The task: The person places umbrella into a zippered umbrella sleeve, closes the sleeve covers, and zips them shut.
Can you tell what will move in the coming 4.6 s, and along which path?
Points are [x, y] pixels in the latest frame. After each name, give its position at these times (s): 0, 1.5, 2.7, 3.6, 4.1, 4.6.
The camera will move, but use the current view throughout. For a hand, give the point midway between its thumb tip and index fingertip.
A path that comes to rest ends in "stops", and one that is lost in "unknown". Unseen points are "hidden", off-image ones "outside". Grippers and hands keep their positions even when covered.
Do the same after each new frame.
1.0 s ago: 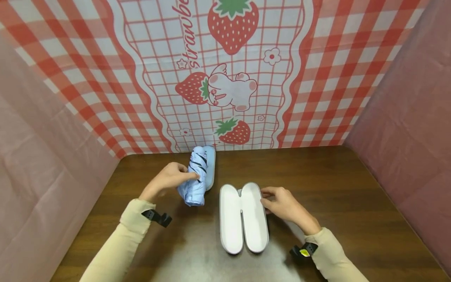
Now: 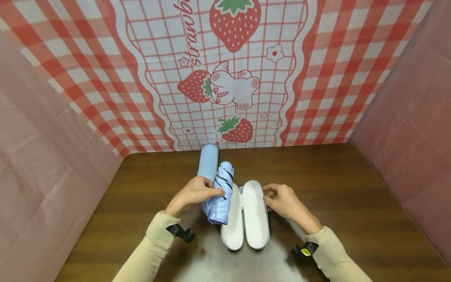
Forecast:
folded light blue umbrella: [221, 193] [228, 212] [231, 214] [237, 211] stops
left hand: [219, 194] [233, 206] [245, 201] [229, 188] [231, 192] [233, 192]

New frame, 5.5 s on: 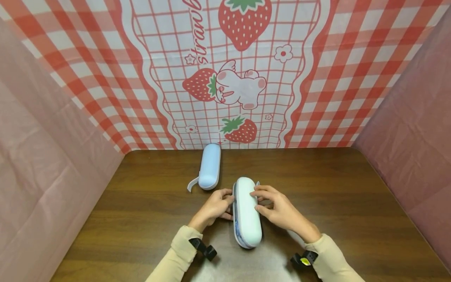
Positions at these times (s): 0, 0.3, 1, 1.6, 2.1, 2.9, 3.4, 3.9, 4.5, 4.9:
mint green zippered umbrella case: [247, 212] [247, 213] [246, 213] [244, 209] [240, 201] stops
left hand: [238, 194] [239, 193] [249, 197] [245, 191] [242, 183] stops
right hand: [256, 200] [255, 200] [255, 201] [255, 195] [260, 185] [258, 190] [259, 194] [260, 195] [261, 197] [259, 199]

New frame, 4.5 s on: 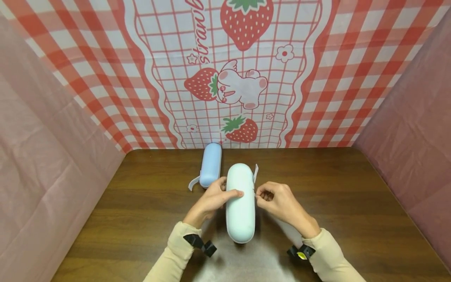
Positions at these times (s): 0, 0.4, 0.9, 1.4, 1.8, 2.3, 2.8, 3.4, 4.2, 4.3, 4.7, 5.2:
mint green zippered umbrella case: [240, 203] [239, 201] [238, 199] [234, 195] [233, 193] [230, 190] [228, 187] [226, 185] [224, 182] [225, 182] [234, 187] [236, 188]
left hand: [243, 186] [241, 184] [240, 182] [236, 178] [234, 176] [230, 173] [228, 173] [224, 170] [221, 168] [222, 169] [229, 173] [228, 173]
right hand: [262, 196] [260, 198] [259, 200] [256, 204] [256, 206] [256, 209] [255, 212] [252, 216] [251, 213] [255, 206] [247, 199] [252, 197]

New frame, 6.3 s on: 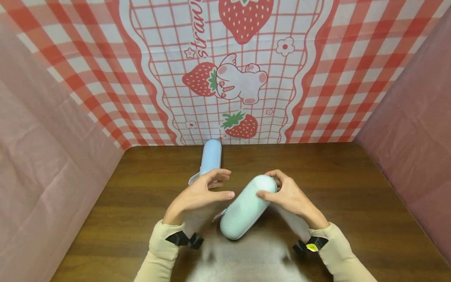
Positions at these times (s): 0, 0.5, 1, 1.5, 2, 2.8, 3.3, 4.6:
mint green zippered umbrella case: [248, 207] [248, 218] [251, 220] [249, 224] [251, 233] [247, 234] [246, 232] [244, 229]
left hand: [236, 182] [255, 198] [258, 201] [255, 205] [257, 214] [255, 214] [252, 210] [250, 207]
right hand: [265, 184] [262, 189] [261, 188] [266, 181] [263, 188] [266, 191] [267, 191] [264, 195]

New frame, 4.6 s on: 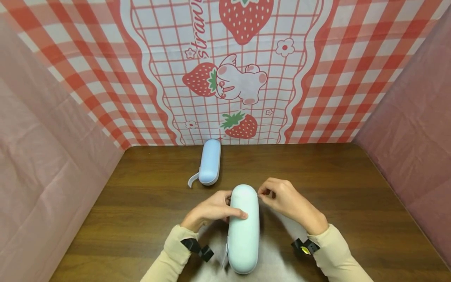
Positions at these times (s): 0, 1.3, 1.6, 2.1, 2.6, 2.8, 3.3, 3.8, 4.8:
mint green zippered umbrella case: [244, 229] [242, 224] [242, 222] [240, 220] [239, 221] [238, 220] [236, 216] [236, 213] [235, 210]
left hand: [249, 206] [246, 203] [246, 201] [244, 199] [243, 199] [243, 199] [241, 195] [239, 193] [238, 189]
right hand: [263, 195] [264, 199] [263, 200] [262, 203] [261, 205] [262, 205] [259, 209] [259, 210] [260, 222]

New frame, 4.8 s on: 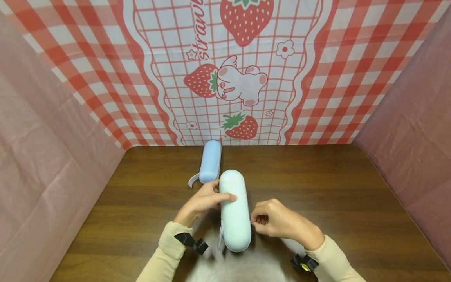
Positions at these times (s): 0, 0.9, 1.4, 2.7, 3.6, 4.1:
mint green zippered umbrella case: [235, 210] [232, 207] [231, 206] [233, 203] [241, 215] [242, 246]
left hand: [238, 189] [233, 188] [232, 187] [232, 182] [221, 191] [246, 217]
right hand: [259, 222] [258, 230] [258, 234] [243, 211] [260, 198] [255, 214]

